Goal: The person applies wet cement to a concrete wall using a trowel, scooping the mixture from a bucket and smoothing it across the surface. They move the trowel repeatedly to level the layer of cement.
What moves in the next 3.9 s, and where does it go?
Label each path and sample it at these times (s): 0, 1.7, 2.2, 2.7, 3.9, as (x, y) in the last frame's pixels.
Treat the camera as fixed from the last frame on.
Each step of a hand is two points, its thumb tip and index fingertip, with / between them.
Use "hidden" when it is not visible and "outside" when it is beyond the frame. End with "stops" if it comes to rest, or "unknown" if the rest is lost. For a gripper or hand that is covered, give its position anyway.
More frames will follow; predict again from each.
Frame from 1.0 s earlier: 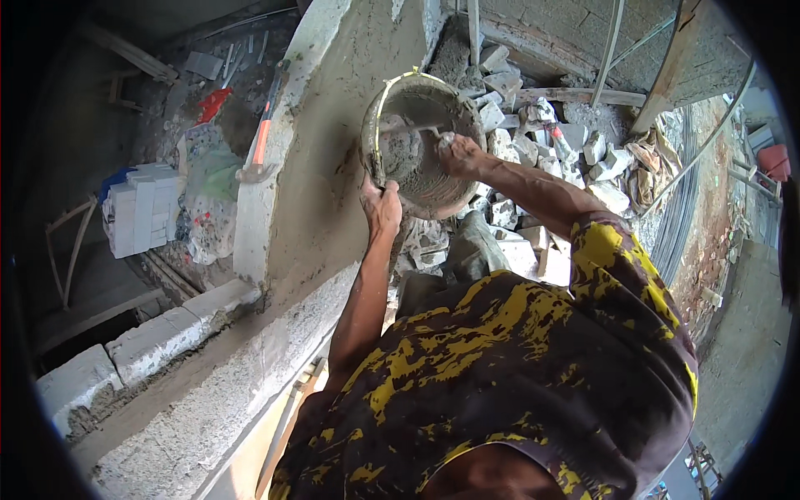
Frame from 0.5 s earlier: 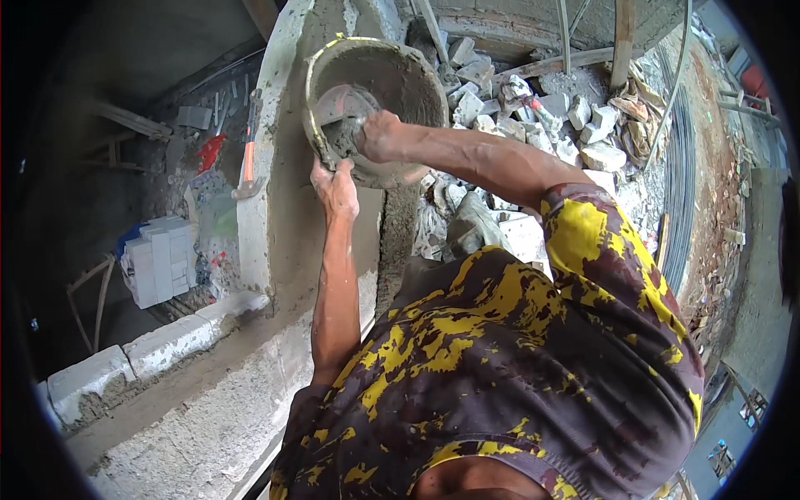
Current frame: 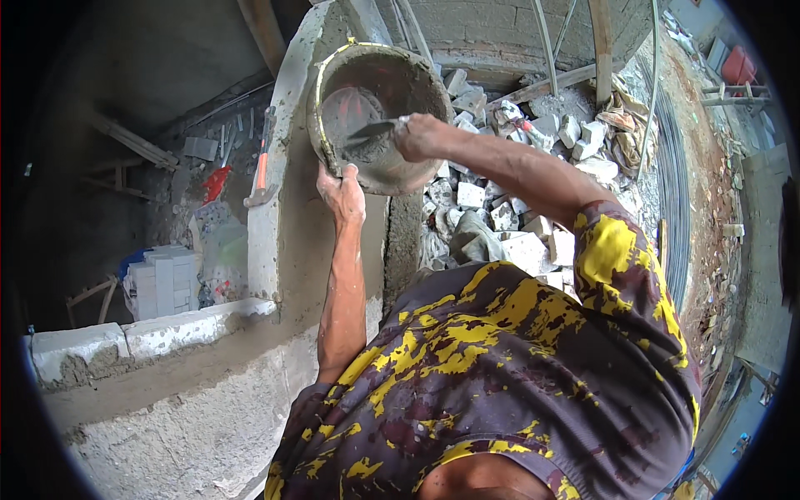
cement bucket: (379, 119) (421, 289) (420, 282) (436, 302) (420, 286)
trowel with wooden handle: (378, 130) (430, 192) (398, 95) (372, 102) (377, 32)
left hand: (351, 163)/(340, 144) (421, 315)/(415, 316) (417, 312)/(414, 311) (445, 334)/(436, 329) (414, 308)/(409, 309)
right hand: (402, 141)/(404, 136) (435, 212)/(441, 210) (397, 111)/(398, 115) (364, 105)/(367, 107) (369, 59)/(377, 59)

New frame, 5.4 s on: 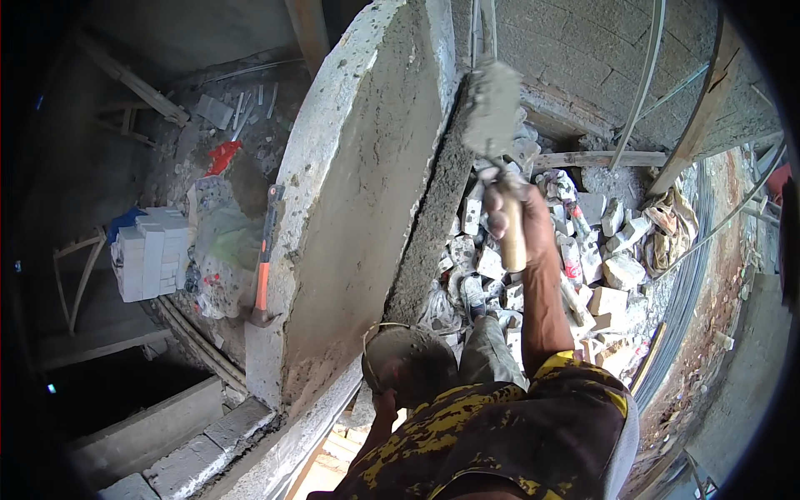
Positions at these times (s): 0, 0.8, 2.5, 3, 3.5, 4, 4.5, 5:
cement bucket: (409, 365) (437, 355) (418, 359) (434, 358) (423, 359) (400, 420) (407, 480) (421, 484)
trowel with wooden handle: (495, 137) (444, 203) (439, 99) (509, 257) (546, 295) (438, 292) (417, 311) (401, 356)
left hand: (394, 391)/(382, 387) (424, 386)/(415, 379) (408, 385)/(400, 377) (421, 387)/(415, 383) (416, 395)/(416, 394) (413, 443)/(416, 439) (419, 495)/(428, 485) (524, 401)/(526, 399)
right hand: (513, 183)/(489, 178) (428, 230)/(431, 232) (446, 120)/(455, 119) (513, 274)/(516, 275) (544, 305)/(547, 310) (449, 301)/(460, 302) (427, 316)/(438, 313) (414, 353)/(418, 346)

